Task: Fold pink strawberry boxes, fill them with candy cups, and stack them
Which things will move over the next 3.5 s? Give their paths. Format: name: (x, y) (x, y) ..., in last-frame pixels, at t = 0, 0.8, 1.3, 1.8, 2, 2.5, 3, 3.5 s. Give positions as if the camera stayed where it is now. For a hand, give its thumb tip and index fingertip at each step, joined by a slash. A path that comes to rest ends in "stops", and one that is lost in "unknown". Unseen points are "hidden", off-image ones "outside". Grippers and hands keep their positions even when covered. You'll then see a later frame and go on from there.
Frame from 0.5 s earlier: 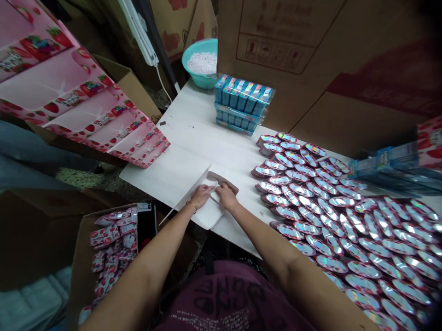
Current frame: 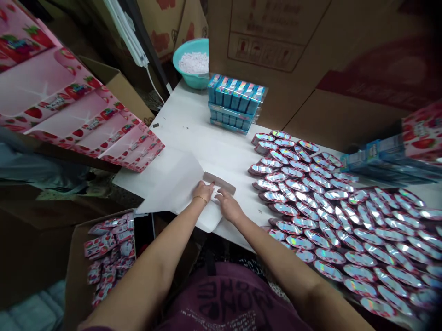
folding cardboard box with white interior: (204, 200) (202, 193) (194, 195) (192, 190) (193, 189) (193, 192) (192, 194) (192, 191)
pair of foil-topped oval candy cups: (278, 238) (254, 230) (221, 209) (203, 180) stops
pair of foil-topped oval candy cups: (263, 177) (263, 177) (263, 177) (263, 177) (257, 173) (249, 170) (229, 174) (215, 187)
left hand: (213, 188)/(213, 184) (209, 218)/(212, 209) (168, 198)/(168, 203) (163, 194)/(165, 201) stops
right hand: (223, 203)/(213, 198) (260, 236)/(250, 221) (223, 221)/(216, 195) (242, 181)/(244, 163) (249, 180)/(254, 163) (240, 174)/(248, 158) (233, 187)/(223, 168) (227, 181)/(218, 168)

